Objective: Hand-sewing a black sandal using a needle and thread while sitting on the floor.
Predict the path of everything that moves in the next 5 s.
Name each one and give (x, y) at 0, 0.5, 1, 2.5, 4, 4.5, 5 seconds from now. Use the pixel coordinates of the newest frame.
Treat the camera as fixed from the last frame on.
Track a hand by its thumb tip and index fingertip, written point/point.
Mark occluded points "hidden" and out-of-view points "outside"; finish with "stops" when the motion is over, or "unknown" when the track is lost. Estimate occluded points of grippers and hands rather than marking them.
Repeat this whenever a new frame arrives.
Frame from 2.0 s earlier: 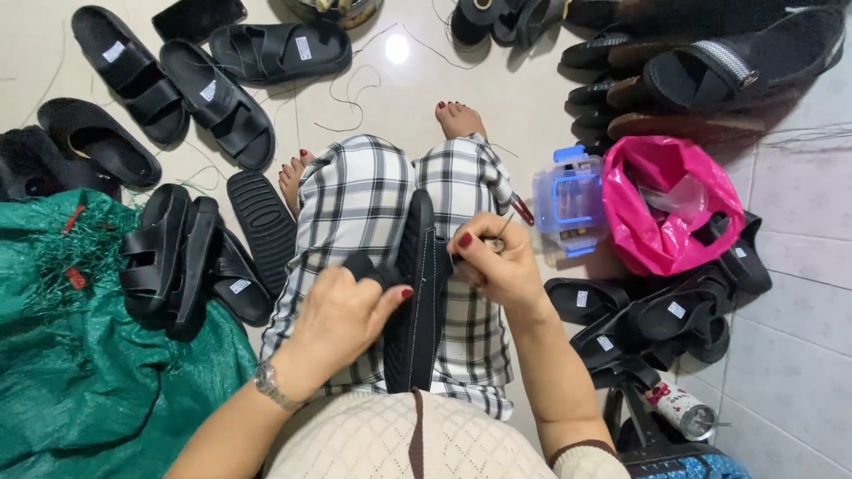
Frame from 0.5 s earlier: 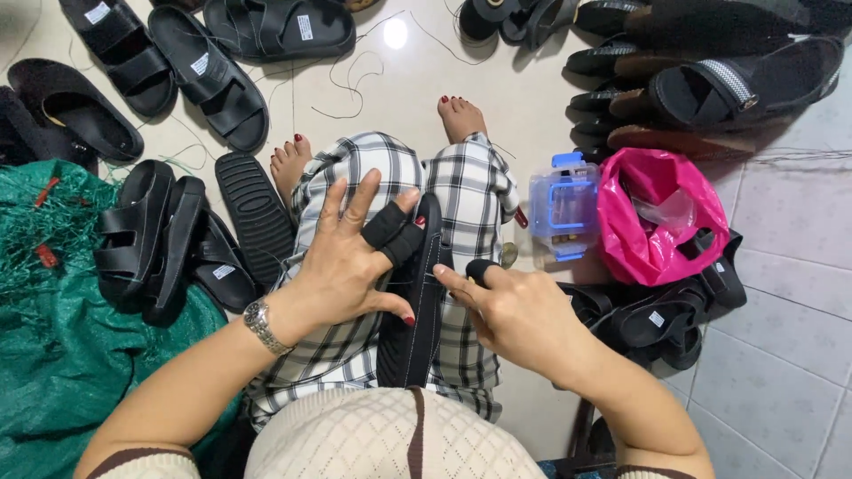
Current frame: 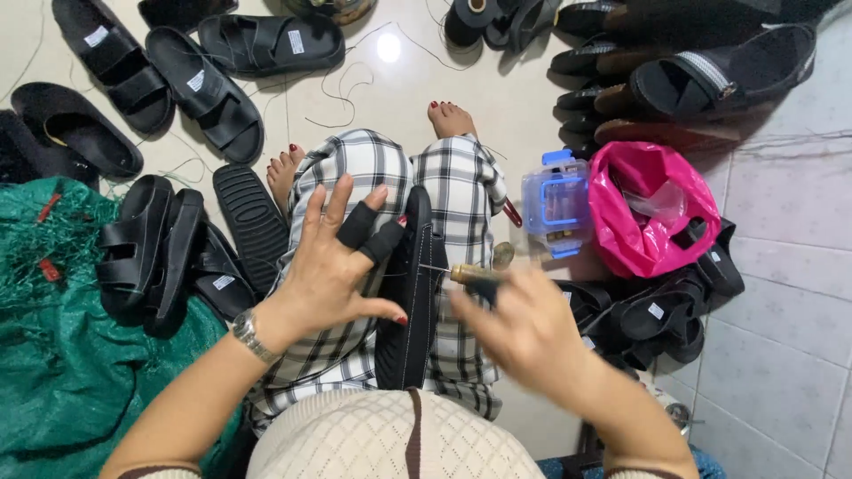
wooden-handled sewing awl: (466, 274) (445, 275) (445, 259) hidden (471, 294) (462, 295) (520, 253)
thin sewing thread: (399, 274) (397, 278) (404, 259) (410, 286) (438, 275) (439, 275) (445, 265)
left hand: (406, 317)/(403, 222) (413, 319)/(416, 222) (383, 300)/(383, 285) (427, 316)/(401, 262) (418, 312)/(397, 244) (400, 297)/(392, 260) (330, 255)/(314, 245)
right hand: (469, 319)/(448, 299) (460, 292)/(451, 273) (466, 275)/(447, 257) (487, 317)/(437, 266) (457, 291)/(450, 285) (476, 295)/(460, 278) (518, 266)/(524, 225)

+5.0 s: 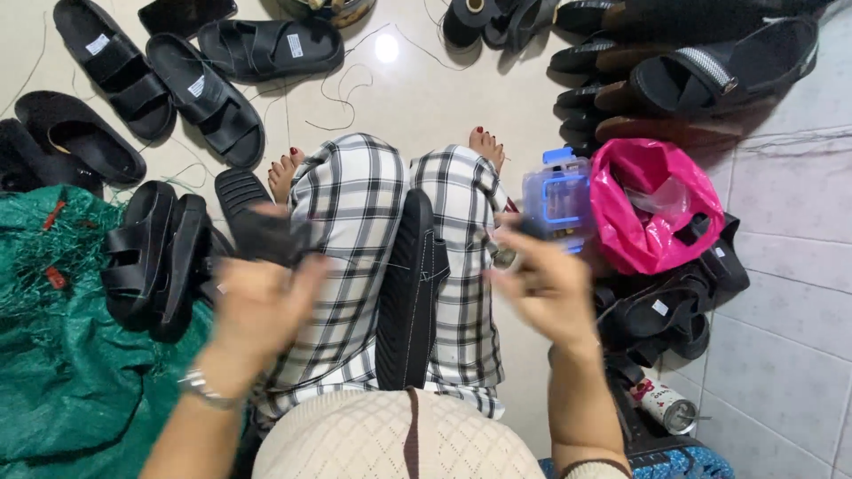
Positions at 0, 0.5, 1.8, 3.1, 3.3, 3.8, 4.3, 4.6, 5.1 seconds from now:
wooden-handled sewing awl: (506, 259) (496, 275) hidden (463, 295) (457, 292) (444, 291) (456, 293) (464, 295) (477, 297)
thin sewing thread: (433, 274) (426, 283) (432, 269) hidden hidden (402, 300) (411, 286) (419, 303) (395, 294)
left hand: (319, 268)/(303, 259) (398, 303)/(389, 294) (230, 261)/(207, 280) (409, 314)/(412, 237) (407, 313)/(408, 247) (380, 328)/(360, 331) (402, 319)/(387, 321) (417, 327)/(381, 340) (363, 305)/(334, 204)
right hand: (506, 272)/(509, 232) (474, 278)/(468, 288) (545, 257)/(550, 219) (472, 322)/(432, 279) (469, 321)/(433, 278) (458, 307)/(449, 282) (451, 300)/(439, 284) (502, 339)/(459, 295) (475, 309)/(441, 277)

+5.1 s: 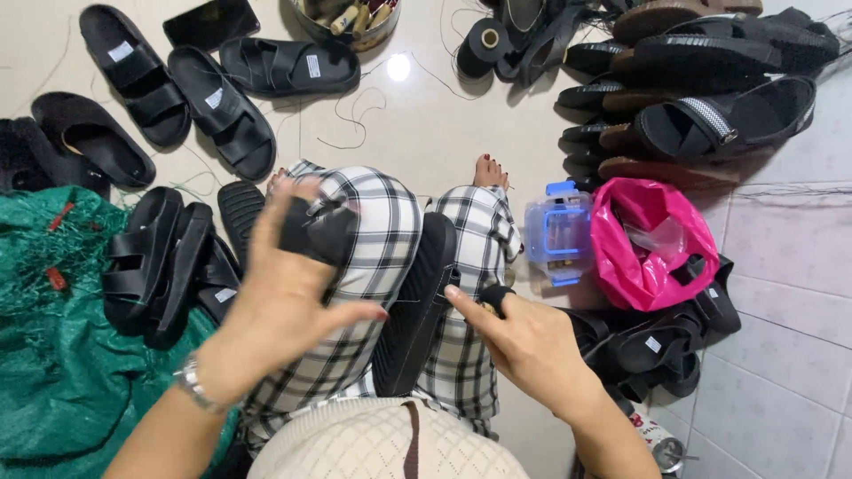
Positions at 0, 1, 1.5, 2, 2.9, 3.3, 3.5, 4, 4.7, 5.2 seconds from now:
wooden-handled sewing awl: (487, 309) (446, 297) (482, 304) (520, 311) (499, 318) (490, 321) (523, 323) (507, 281) (488, 296) (481, 297)
thin sewing thread: (406, 301) (417, 296) (450, 308) (422, 290) (438, 285) (440, 294) (444, 301) (443, 293) (411, 292) (414, 299)
left hand: (373, 310)/(352, 208) (391, 336)/(411, 309) (396, 322)/(400, 302) (390, 315)/(397, 292) (306, 293)/(292, 305) (385, 326)/(375, 309) (392, 371)/(418, 356) (381, 355)/(348, 374) (409, 327)/(430, 225) (424, 324)/(426, 246)
right hand: (484, 321)/(453, 287) (454, 304)/(452, 289) (520, 361)/(487, 316) (499, 336)/(497, 331) (577, 285)/(579, 280) (460, 318)/(466, 286) (486, 331)/(482, 331) (476, 270)/(477, 274) (483, 313)/(452, 279) (486, 321)/(452, 276)

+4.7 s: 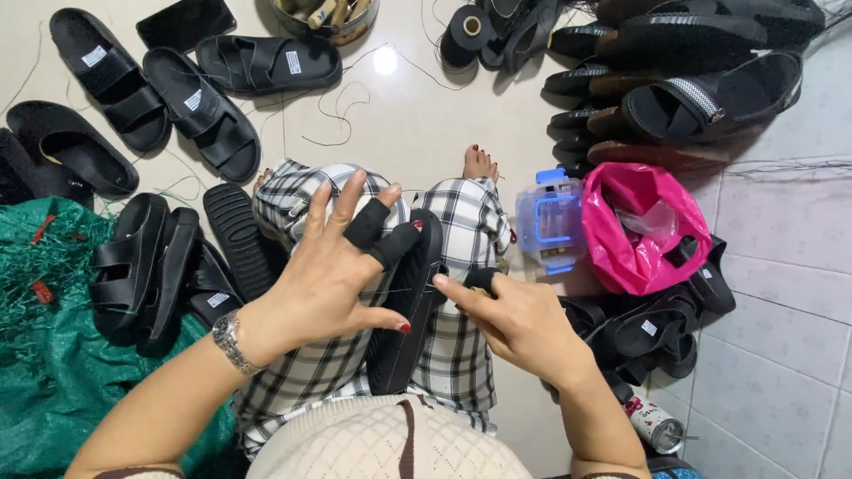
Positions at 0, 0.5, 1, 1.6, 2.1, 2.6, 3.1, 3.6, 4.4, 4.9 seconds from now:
wooden-handled sewing awl: (477, 293) (469, 294) (443, 284) (444, 295) (464, 308) (485, 321) hidden hidden (515, 300) (506, 273)
thin sewing thread: (399, 291) (403, 299) (403, 290) (411, 288) (418, 284) (433, 290) (428, 286) (417, 283) (435, 292) (433, 281)
left hand: (399, 327)/(416, 223) (414, 323)/(413, 245) (388, 305)/(375, 292) (386, 328)/(385, 315) (424, 320)/(381, 321) (405, 323)/(387, 260) (399, 309)/(397, 282) (379, 290)/(361, 291) (405, 310)/(396, 314) (339, 352)/(326, 352)
right hand: (473, 309)/(440, 277) (476, 318)/(439, 274) (455, 295)/(452, 280) (450, 295)/(451, 290) (471, 316)/(440, 285) (452, 322)/(459, 301) (481, 283)/(456, 263) (498, 276)/(488, 265) (494, 304)/(488, 310) (479, 269)/(484, 255)

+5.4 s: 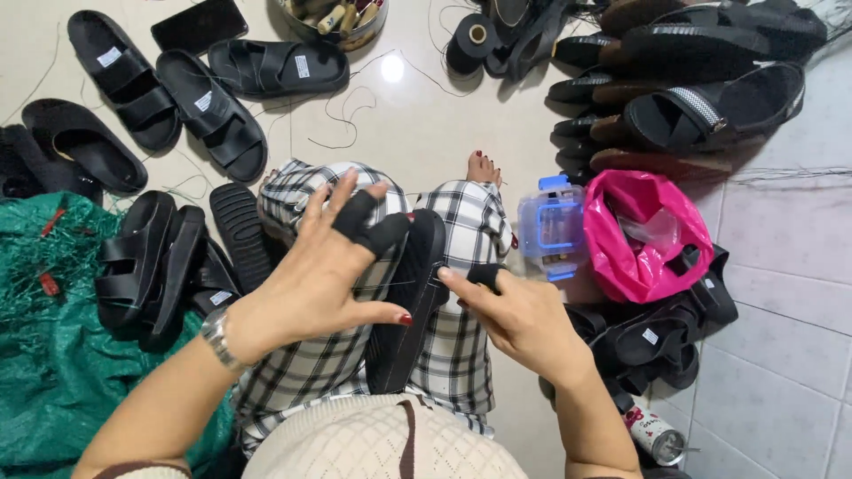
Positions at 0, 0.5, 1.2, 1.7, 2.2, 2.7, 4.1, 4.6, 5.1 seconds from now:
wooden-handled sewing awl: (479, 289) (475, 287) (465, 296) (443, 280) (472, 296) (500, 311) (511, 264) (527, 220) (481, 273)
thin sewing thread: (403, 282) (399, 287) (407, 277) (412, 270) (424, 276) (436, 281) (441, 273) (442, 253) (411, 271)
left hand: (398, 318)/(402, 222) (403, 316)/(414, 227) (417, 319)/(401, 254) (378, 295)/(362, 288) (424, 316)/(397, 301) (396, 312)/(373, 245) (416, 320)/(426, 260) (266, 290)/(248, 306) (405, 309)/(418, 216)
right hand: (474, 301)/(446, 270) (472, 301)/(436, 272) (470, 317)/(439, 275) (449, 284)/(450, 270) (458, 293)/(444, 274) (458, 318)/(468, 282) (501, 270)/(493, 276) (510, 242)/(510, 204) (479, 288)/(445, 262)

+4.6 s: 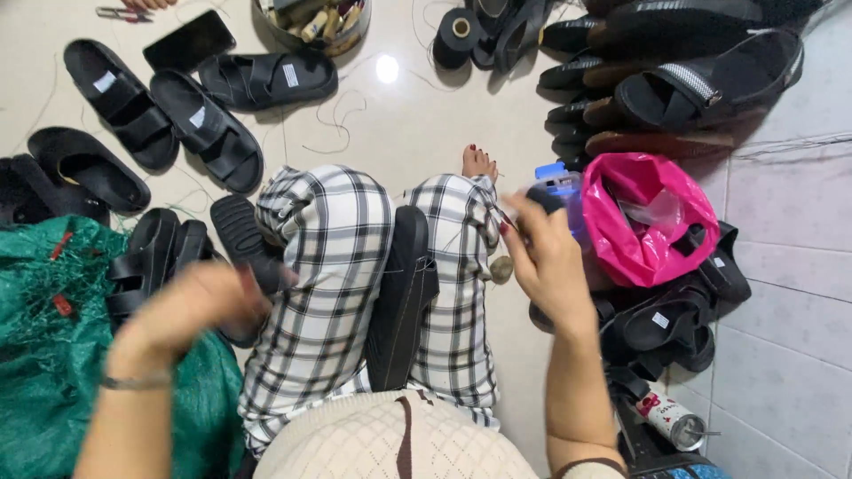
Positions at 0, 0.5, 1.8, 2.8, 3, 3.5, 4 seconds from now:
wooden-handled sewing awl: (516, 224) (470, 280) (439, 279) (503, 309) (516, 315) (492, 279) hidden
thin sewing thread: (433, 259) (401, 281) (412, 276) (423, 281) (430, 279) (427, 277) (415, 266)
left hand: (260, 304)/(243, 320) (397, 318)/(404, 225) (394, 294)/(393, 281) (409, 315)/(387, 268) (389, 316)/(359, 256) (411, 307)/(395, 250) (301, 266)/(285, 287)
right hand: (500, 246)/(498, 208) (469, 295)/(433, 270) (452, 280)/(447, 277) (517, 336)/(470, 290) (468, 331)/(476, 283) (454, 291)/(459, 257) (527, 253)/(520, 249)

